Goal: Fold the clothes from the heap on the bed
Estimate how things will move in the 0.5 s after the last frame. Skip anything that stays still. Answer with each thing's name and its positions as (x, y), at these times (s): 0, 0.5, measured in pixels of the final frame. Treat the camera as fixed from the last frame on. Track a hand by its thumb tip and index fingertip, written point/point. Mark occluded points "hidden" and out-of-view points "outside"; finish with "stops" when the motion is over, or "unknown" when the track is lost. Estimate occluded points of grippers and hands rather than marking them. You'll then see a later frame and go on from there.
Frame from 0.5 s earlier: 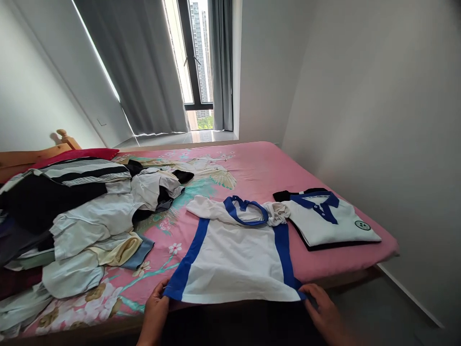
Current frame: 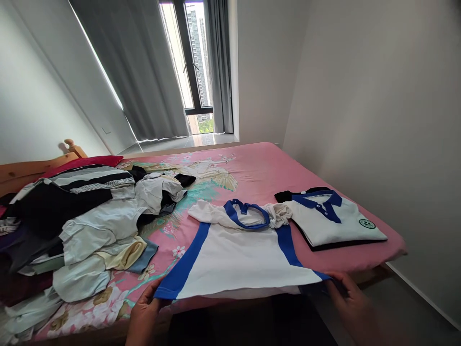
left hand: (168, 289)/(165, 278) (172, 300)/(168, 286)
right hand: (325, 282)/(324, 277) (326, 271)/(317, 274)

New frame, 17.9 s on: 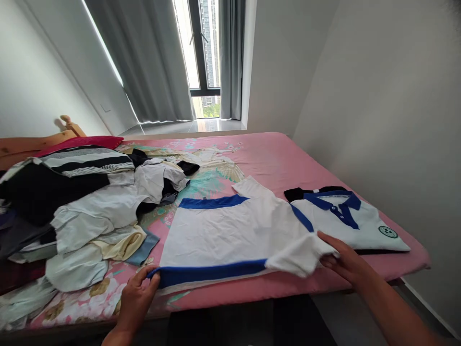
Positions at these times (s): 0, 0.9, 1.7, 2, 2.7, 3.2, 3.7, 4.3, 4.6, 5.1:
left hand: (158, 273)/(157, 268) (167, 270)/(162, 283) (168, 271)/(165, 278) (169, 270)/(164, 276) (170, 270)/(166, 277) (165, 270)/(162, 266) (210, 268)/(211, 255) (265, 239)/(267, 227) (265, 233)/(269, 231) (255, 221)/(256, 224)
right hand: (317, 232)/(319, 245) (312, 256)/(320, 266) (319, 253)/(324, 264) (321, 259)/(323, 261) (317, 256)/(324, 265) (320, 255)/(323, 253) (295, 251)/(285, 239) (291, 223)/(286, 216) (290, 222)/(282, 215) (285, 216)/(281, 214)

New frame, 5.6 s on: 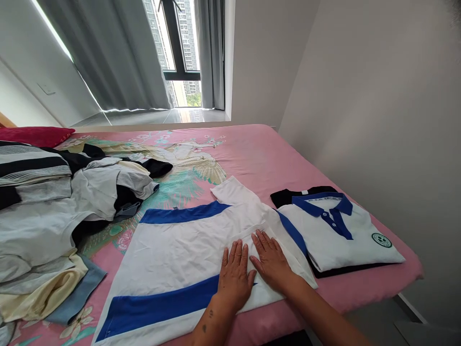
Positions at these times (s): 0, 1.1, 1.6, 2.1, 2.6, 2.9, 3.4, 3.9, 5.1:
white polo shirt with blue side panels: (209, 258) (209, 258) (210, 248) (217, 264) (226, 266) (228, 265) (226, 269) (228, 268) (217, 262)
left hand: (252, 270)/(249, 244) (155, 215)/(162, 209) (155, 216)/(162, 211) (130, 245)/(142, 243) (123, 278)/(136, 275) (125, 287)/(138, 280) (108, 309)/(122, 294) (111, 313)/(119, 303) (239, 265)/(237, 265)
right hand: (252, 255)/(252, 236) (232, 194)/(229, 186) (226, 193)/(222, 191) (247, 213)/(246, 210) unknown

